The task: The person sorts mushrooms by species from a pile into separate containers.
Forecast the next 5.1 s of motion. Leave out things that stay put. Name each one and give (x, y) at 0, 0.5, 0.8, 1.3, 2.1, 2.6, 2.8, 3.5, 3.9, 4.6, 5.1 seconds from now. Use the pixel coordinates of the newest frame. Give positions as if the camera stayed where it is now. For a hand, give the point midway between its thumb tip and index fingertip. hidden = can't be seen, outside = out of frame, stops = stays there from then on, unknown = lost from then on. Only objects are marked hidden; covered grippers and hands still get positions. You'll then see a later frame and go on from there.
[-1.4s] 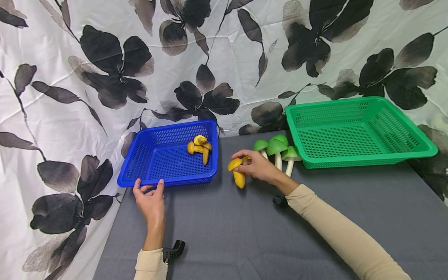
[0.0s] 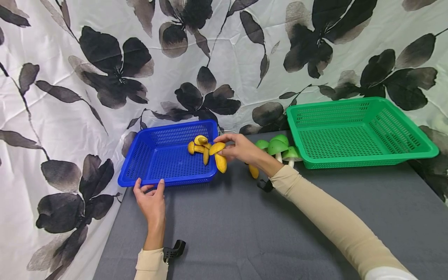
yellow toy mushroom: (219, 156) (213, 153) (210, 152) (206, 151) (199, 145) (192, 144) (190, 171) stops
yellow toy mushroom: (253, 170) (253, 170) (253, 170) (253, 170) (253, 170) (253, 170) (253, 170) (253, 170) (253, 170) (253, 170) (246, 162)
right hand: (221, 148) (215, 144) (212, 143) (208, 141) (201, 136) (199, 132) (204, 131) (229, 140) (235, 147) (250, 155) (247, 160)

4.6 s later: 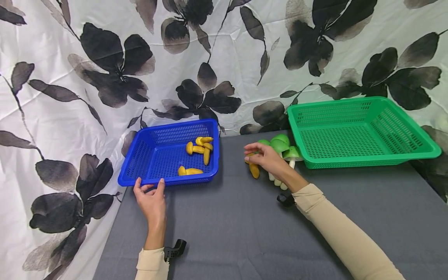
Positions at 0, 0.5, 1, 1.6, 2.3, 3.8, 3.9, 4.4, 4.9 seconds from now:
yellow toy mushroom: (254, 168) (246, 162) (248, 161) (249, 169) (247, 169) (240, 155) (240, 153) (233, 148) (227, 144)
right hand: (250, 154) (247, 159) (252, 157) (251, 165) (248, 165) (242, 149) (241, 147) (235, 142) (229, 138)

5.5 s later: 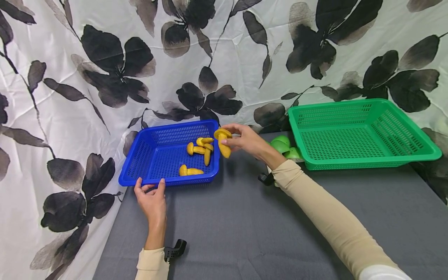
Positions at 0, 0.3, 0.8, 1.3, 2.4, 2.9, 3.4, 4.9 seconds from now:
yellow toy mushroom: (224, 142) (220, 140) (216, 139) (211, 138) (194, 172) stops
left hand: (155, 178) (155, 178) (156, 179) (155, 179) (154, 177) (154, 177) (154, 177) (214, 156)
right hand: (225, 135) (223, 133) (218, 132) (213, 132) (211, 134) (215, 134) (220, 136) (337, 143)

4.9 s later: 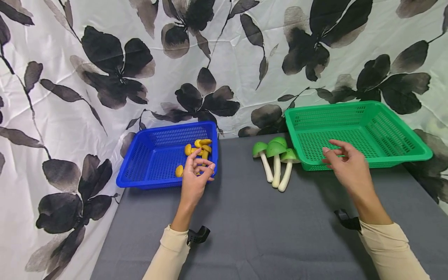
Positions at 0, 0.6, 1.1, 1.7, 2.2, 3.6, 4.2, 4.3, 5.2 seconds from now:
green-capped toy mushroom with white stem: (264, 158) (264, 158) (264, 158) (264, 158) (264, 158) (250, 153) (251, 151) (251, 149) (258, 125)
left hand: (213, 157) (235, 157) (250, 160) (265, 162) (269, 162) (259, 158) (257, 154) (257, 152) (270, 139)
right hand: (333, 144) (385, 156) (391, 156) stops

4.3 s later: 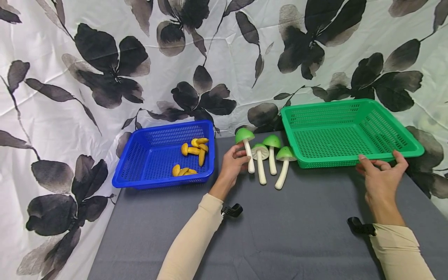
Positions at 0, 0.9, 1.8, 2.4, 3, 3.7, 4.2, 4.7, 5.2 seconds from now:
green-capped toy mushroom with white stem: (248, 146) (258, 130) (278, 125) (289, 119) (300, 126) (362, 152) stops
left hand: (254, 150) (266, 138) (284, 130) (294, 125) (296, 127) (269, 130) (257, 138) (253, 148) (255, 155)

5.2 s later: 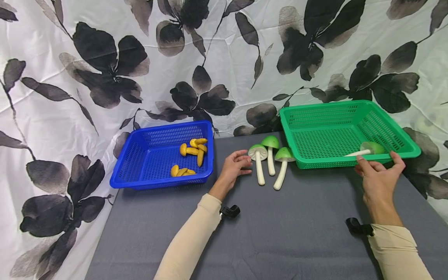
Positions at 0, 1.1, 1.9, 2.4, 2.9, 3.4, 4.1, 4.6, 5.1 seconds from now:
green-capped toy mushroom with white stem: (259, 161) (259, 161) (259, 161) (256, 157) (258, 147) (264, 141) (280, 133) (287, 126) (290, 123)
left hand: (254, 155) (265, 161) (264, 161) (262, 156) (264, 146) (268, 141) (285, 131) (292, 125) (295, 123)

